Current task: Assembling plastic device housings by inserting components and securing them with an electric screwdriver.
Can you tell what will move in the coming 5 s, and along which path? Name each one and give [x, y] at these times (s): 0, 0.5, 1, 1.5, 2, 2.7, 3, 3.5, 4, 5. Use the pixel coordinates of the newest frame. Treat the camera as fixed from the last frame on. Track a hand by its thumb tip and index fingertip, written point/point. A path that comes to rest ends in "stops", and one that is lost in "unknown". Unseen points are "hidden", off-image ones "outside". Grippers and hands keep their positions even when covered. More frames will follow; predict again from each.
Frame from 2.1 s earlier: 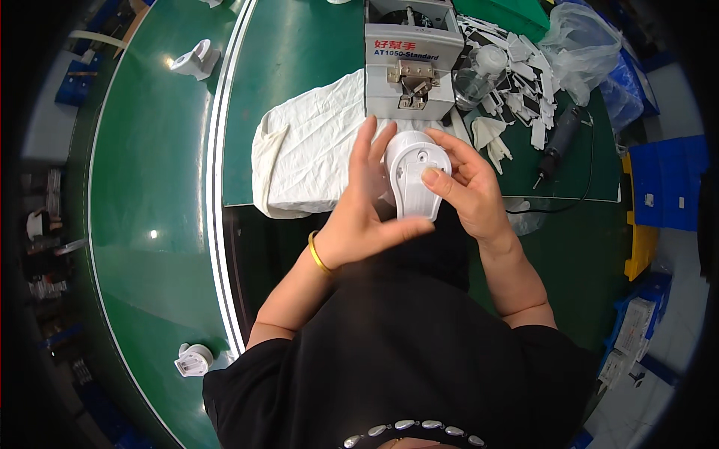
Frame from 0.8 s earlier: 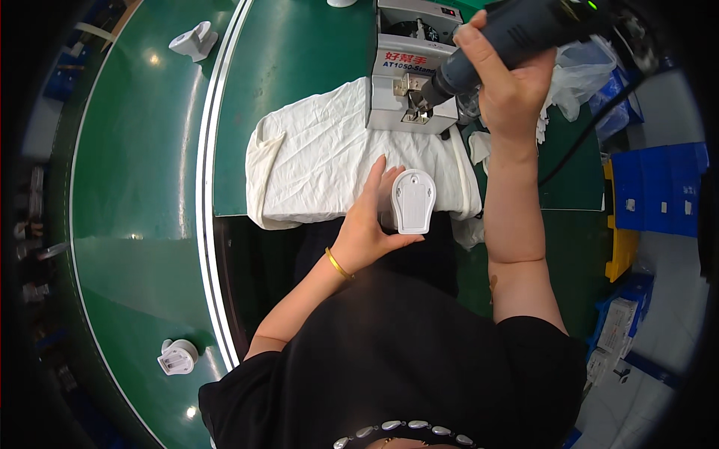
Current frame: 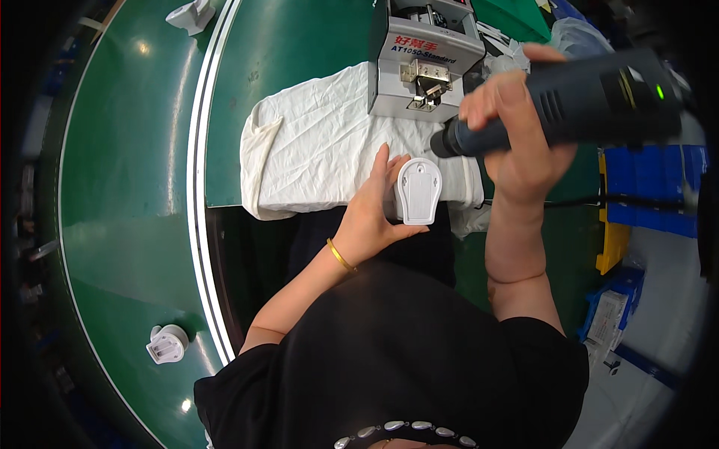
white toilet-shaped plastic housing: [418, 191] [418, 191] [418, 191] [417, 194] [428, 183] [274, 134] [156, 119] [166, 53] stops
white toilet-shaped plastic housing: [167, 343] [167, 343] [167, 343] [167, 343] [167, 343] [167, 343] [167, 343] [167, 343] [139, 332] [127, 316]
dark gray electric screwdriver: [556, 104] [550, 141] [539, 136] [537, 136] [575, 140] [537, 128] [542, 129] [551, 128] hidden hidden
left hand: [420, 228]/[387, 142] [423, 228]/[388, 142] [423, 228]/[385, 143] [422, 229]/[384, 144] [404, 217]/[434, 206] [266, 154]/[244, 127] [176, 127]/[158, 135] [173, 178]/[124, 179] [181, 272]/[139, 253] [175, 251]/[138, 238]
right hand: [501, 84]/[522, 38] [483, 129]/[511, 85] [469, 131]/[496, 85] [462, 139]/[484, 91] [564, 119]/[567, 125] [536, 115]/[535, 108] [543, 113]/[547, 113] [557, 115]/[565, 105] [496, 97]/[496, 78] [550, 200]/[593, 47]

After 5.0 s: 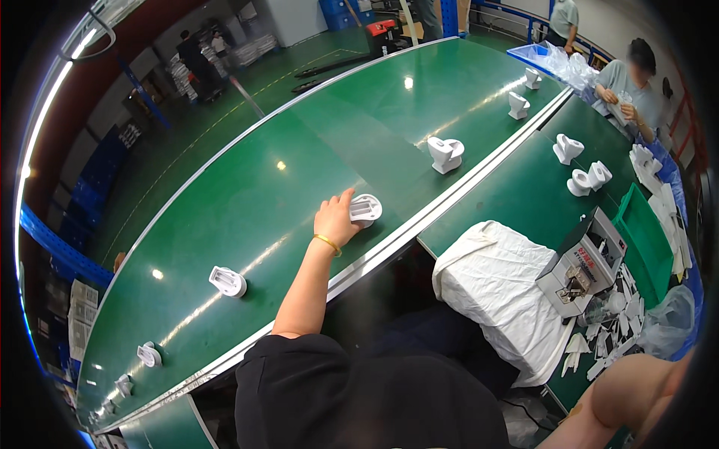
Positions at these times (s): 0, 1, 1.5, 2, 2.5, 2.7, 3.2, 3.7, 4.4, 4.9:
white toilet-shaped plastic housing: [364, 209] [384, 201] [395, 196] [411, 201] [530, 279] [540, 309] [553, 311] [546, 307] [542, 311] [555, 315]
white plastic battery cover: hidden hidden hidden hidden hidden hidden hidden [595, 329] [535, 317] [534, 324]
left hand: [358, 227]/[350, 191] [374, 219]/[365, 188] [381, 214]/[376, 182] [395, 213]/[389, 192] [484, 285]/[498, 243] [504, 319]/[528, 274] [520, 343]/[542, 276] [518, 339]/[545, 277] [515, 347]/[548, 284] [533, 321]/[550, 289]

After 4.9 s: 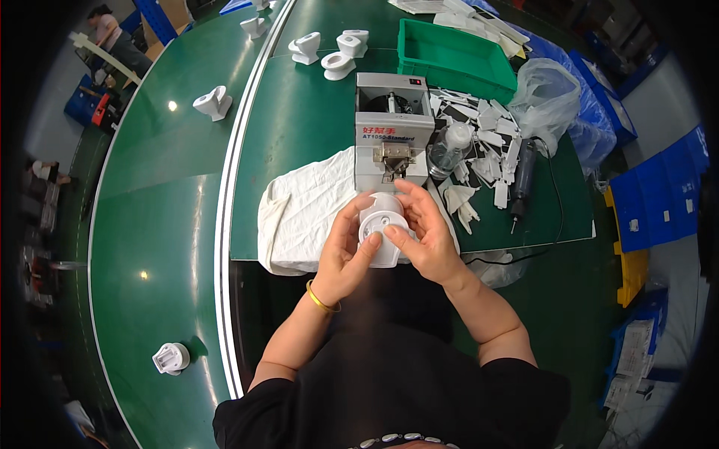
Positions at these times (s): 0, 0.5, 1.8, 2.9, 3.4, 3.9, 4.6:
white toilet-shaped plastic housing: [383, 229] [403, 233] [381, 245] [377, 246] [376, 247] [376, 247] [371, 240]
dark gray electric screwdriver: [522, 178] [522, 178] [423, 86] [417, 178] [394, 185] [375, 169] [541, 161]
white plastic battery cover: [383, 239] [401, 237] [389, 254] [388, 257] [389, 259] [389, 258] hidden
left hand: [379, 239]/[368, 195] [404, 273]/[382, 202] [388, 277]/[394, 243] [393, 279]/[394, 243] [393, 279]/[394, 244] [393, 280]/[394, 243] [363, 275]/[384, 266]
right hand: [388, 232]/[398, 181] [448, 202]/[456, 166] [401, 110]/[422, 70] [388, 203]/[407, 162] [377, 212]/[391, 178] [369, 209]/[380, 173] [521, 158]/[533, 155]

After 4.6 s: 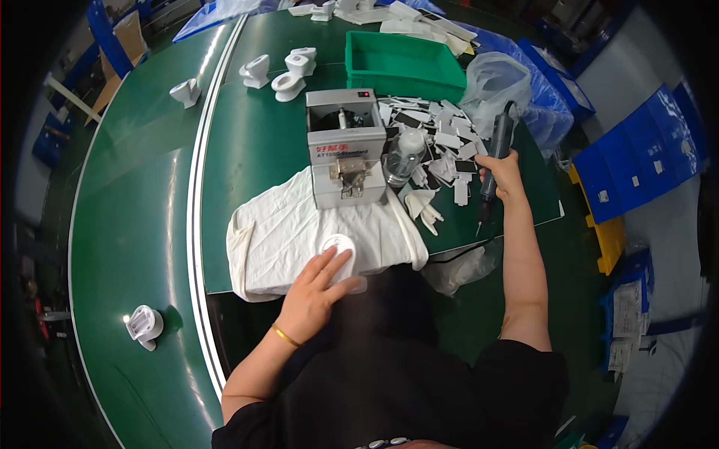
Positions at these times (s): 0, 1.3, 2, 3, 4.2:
white toilet-shaped plastic housing: [338, 258] [164, 153] stops
white toilet-shaped plastic housing: [144, 324] [151, 296] [149, 303] [366, 264] [358, 262]
dark gray electric screwdriver: [497, 155] hidden [491, 173] stops
white plastic battery cover: hidden hidden [421, 172] [448, 169] [361, 268]
left hand: [337, 292]/[356, 280] [156, 286]/[127, 282] [159, 306]/[128, 280] [370, 295]/[346, 225] [370, 288]/[327, 222]
right hand: [477, 154]/[489, 150] [472, 178]/[481, 165] [423, 180]/[430, 174] [458, 171]/[458, 165] [370, 260]/[367, 218]

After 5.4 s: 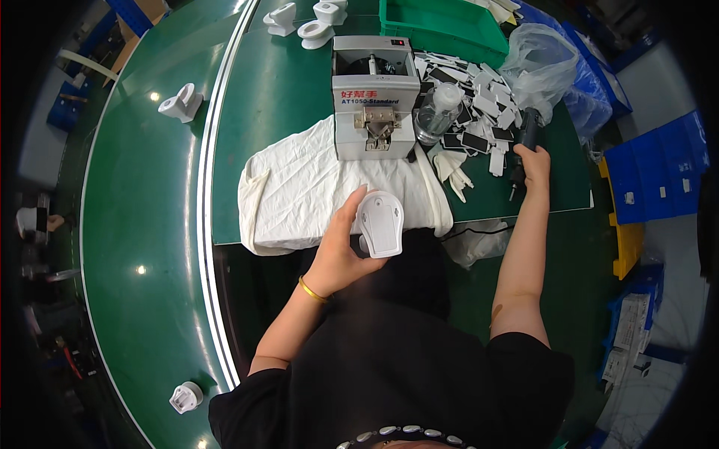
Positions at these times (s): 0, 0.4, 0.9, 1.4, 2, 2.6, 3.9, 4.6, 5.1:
white toilet-shaped plastic housing: [380, 222] [377, 221] [373, 222] [374, 221] [374, 221] [372, 221] [277, 180] [164, 170] [164, 170]
white toilet-shaped plastic housing: [187, 396] [187, 396] [187, 396] [187, 396] [187, 396] [187, 396] [187, 396] [187, 396] [147, 336]
dark gray electric screwdriver: [525, 146] [519, 137] [388, 43] [415, 77] [418, 147] [416, 138] [521, 153] [524, 150] [524, 145]
left hand: [387, 257]/[362, 188] [381, 252]/[386, 206] [385, 255]/[391, 212] [392, 254]/[392, 210] [392, 254]/[391, 212] [392, 254]/[392, 212] [274, 205]/[256, 183] [184, 240]/[147, 238] [186, 324]/[158, 309]
right hand: [520, 147]/[533, 146] [523, 144]/[526, 93] [383, 91]/[395, 26] [386, 106]/[400, 66] [380, 175]/[392, 132] [378, 171]/[392, 130] [519, 137]/[523, 135] [530, 136]/[546, 128] [471, 122]/[480, 104]

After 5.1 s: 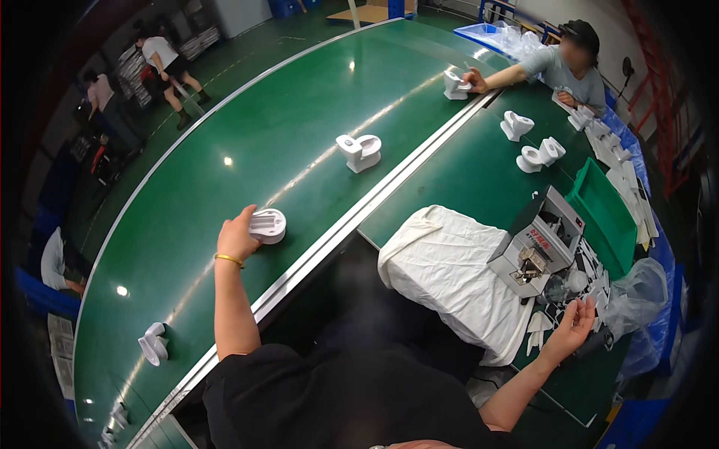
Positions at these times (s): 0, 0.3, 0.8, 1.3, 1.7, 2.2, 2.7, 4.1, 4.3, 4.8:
white toilet-shaped plastic housing: [266, 226] [363, 203] [502, 323] [501, 315] [495, 311] [491, 312] [493, 314] [485, 318] [482, 318] [477, 318]
dark gray electric screwdriver: [595, 340] [595, 340] [595, 340] [595, 340] [595, 340] [595, 340] [595, 340] [585, 351] [601, 317] [593, 237]
white plastic battery cover: hidden hidden hidden [565, 322] [558, 321] [491, 321] [483, 319] [475, 323] stops
left hand: [260, 241]/[252, 209] [332, 224]/[319, 203] [466, 350]/[479, 311] [469, 349]/[492, 274] [468, 342]/[494, 281] [466, 342]/[495, 283] [469, 347]/[498, 289] [455, 344]/[483, 297] [455, 341]/[486, 311] [456, 346]/[484, 317]
right hand: [574, 305]/[587, 297] [544, 306]/[557, 295] [504, 326]/[507, 317] [566, 329]/[571, 325] [551, 328]/[572, 308] [497, 320]/[511, 307] [494, 314]/[510, 294] [587, 345]/[589, 339] [597, 325]/[614, 298] [554, 233]/[591, 212]

